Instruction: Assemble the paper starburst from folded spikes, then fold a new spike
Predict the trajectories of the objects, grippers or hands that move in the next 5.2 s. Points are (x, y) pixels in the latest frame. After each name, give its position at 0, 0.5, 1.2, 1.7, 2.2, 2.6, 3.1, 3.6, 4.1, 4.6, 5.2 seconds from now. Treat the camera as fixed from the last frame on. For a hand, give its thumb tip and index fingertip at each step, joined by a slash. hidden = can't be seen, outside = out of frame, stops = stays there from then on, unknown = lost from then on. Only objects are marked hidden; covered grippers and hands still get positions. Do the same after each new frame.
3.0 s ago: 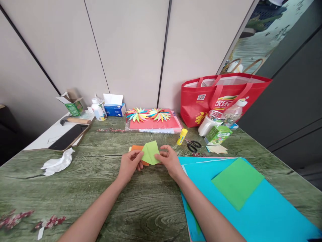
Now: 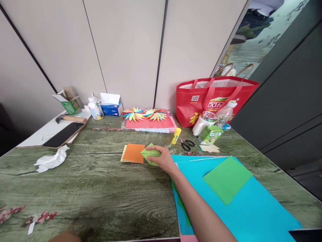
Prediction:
right hand: (148, 158)/(146, 150) (147, 159)/(145, 152) (148, 158)/(146, 150) (147, 159)/(144, 152) (146, 160)/(144, 154) (146, 159)/(143, 154) (146, 158)/(145, 154) (145, 159)/(143, 155) stops

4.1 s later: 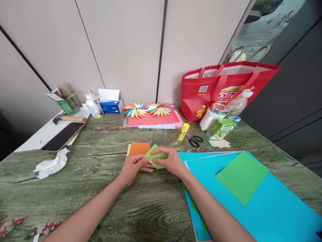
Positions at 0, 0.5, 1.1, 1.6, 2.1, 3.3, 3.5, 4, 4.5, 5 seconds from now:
folded light green paper: (156, 157) (156, 157) (156, 158) (156, 159) (156, 159) (152, 152) (152, 152) (151, 151) (151, 151) (150, 155)
left hand: (150, 159)/(153, 160) (150, 158)/(153, 161) (152, 160)/(153, 162) (152, 161)/(153, 163) (153, 162)/(153, 165) (149, 158)/(149, 163) (150, 159)/(150, 164) (147, 157)/(150, 157) (146, 156)/(149, 156) (147, 156)/(146, 160)
right hand: (153, 160)/(150, 155) (153, 160)/(151, 156) (153, 161)/(151, 157) (152, 163)/(150, 159) (152, 163)/(150, 159) (150, 161)/(156, 142) (150, 161)/(157, 142) (151, 160)/(160, 141) (153, 160)/(158, 144) (163, 147)/(161, 145)

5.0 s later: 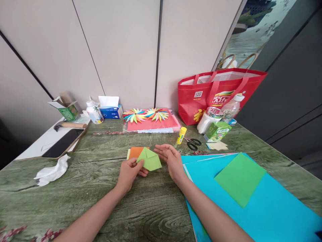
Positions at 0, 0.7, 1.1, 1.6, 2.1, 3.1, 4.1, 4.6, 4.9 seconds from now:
folded light green paper: (149, 159) (153, 157) (152, 156) (150, 156) (146, 155) (146, 155) (146, 156) (146, 156) (141, 153)
left hand: (146, 160)/(146, 164) (147, 165)/(150, 160) (150, 169)/(151, 163) (149, 167)/(148, 156) (145, 161)/(143, 156) (147, 163)/(144, 155) (148, 163)/(146, 156) (149, 165)/(149, 159) (144, 160)/(143, 154)
right hand: (162, 151)/(160, 149) (155, 157)/(154, 153) (156, 154)/(153, 152) (154, 158)/(151, 154) (148, 166)/(147, 154) (150, 164)/(149, 156) (150, 163)/(148, 156) (151, 164)/(148, 157) (151, 161)/(151, 151)

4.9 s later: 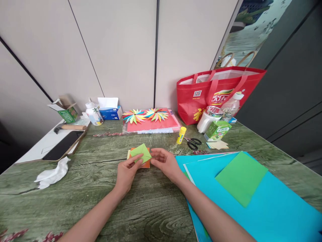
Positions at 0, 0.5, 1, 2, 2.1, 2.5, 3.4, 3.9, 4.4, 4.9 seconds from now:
folded light green paper: (141, 154) (143, 155) (144, 156) (149, 160) (150, 160) (150, 158) (149, 159) (148, 158) (146, 156) (149, 158)
left hand: (144, 161)/(143, 155) (146, 163)/(145, 157) (147, 164)/(146, 157) (150, 165)/(142, 150) (148, 162)/(144, 152) (151, 165)/(150, 160) (151, 166)/(153, 163) (149, 165)/(150, 161) (148, 162)/(147, 160) (145, 161)/(143, 157)
right hand: (151, 162)/(150, 152) (150, 162)/(151, 157) (150, 163)/(153, 157) (150, 168)/(147, 161) (151, 166)/(148, 158) (152, 165)/(150, 157) (150, 168)/(147, 159) (155, 167)/(147, 155) (155, 165)/(148, 153) (152, 161)/(154, 151)

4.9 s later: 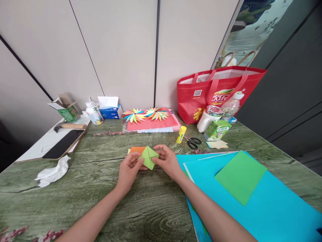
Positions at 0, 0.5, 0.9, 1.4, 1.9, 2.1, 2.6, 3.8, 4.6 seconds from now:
left hand: (145, 160)/(143, 156) (147, 161)/(146, 158) (147, 162)/(146, 158) (147, 163)/(146, 158) (148, 163)/(146, 159) (148, 163)/(146, 159) (148, 163)/(146, 159) (149, 165)/(147, 159) (149, 166)/(149, 160)
right hand: (152, 160)/(154, 150) (150, 162)/(149, 156) (151, 162)/(150, 156) (150, 161)/(150, 157) (150, 161)/(150, 156) (150, 161)/(150, 156) (150, 161)/(151, 157) (151, 164)/(151, 152) (151, 166)/(149, 156)

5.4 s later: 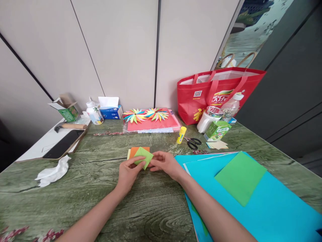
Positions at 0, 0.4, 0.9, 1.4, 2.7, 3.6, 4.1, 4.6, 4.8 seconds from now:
folded light green paper: (143, 157) (142, 158) (140, 157) (139, 157) (151, 172) (146, 161) (147, 158) stops
left hand: (146, 163)/(146, 159) (145, 162)/(143, 157) (145, 162)/(141, 156) (143, 161)/(140, 155) (151, 164)/(151, 170) (145, 159)/(147, 165) (144, 158)/(147, 161) (144, 158)/(147, 159) (144, 158)/(148, 159)
right hand: (150, 162)/(149, 158) (147, 162)/(148, 164) (145, 167)/(147, 166) (143, 168)/(145, 169) (151, 157)/(151, 161) (151, 158)/(152, 155) (154, 155)/(156, 154) (154, 157)/(154, 151) (154, 155)/(156, 151)

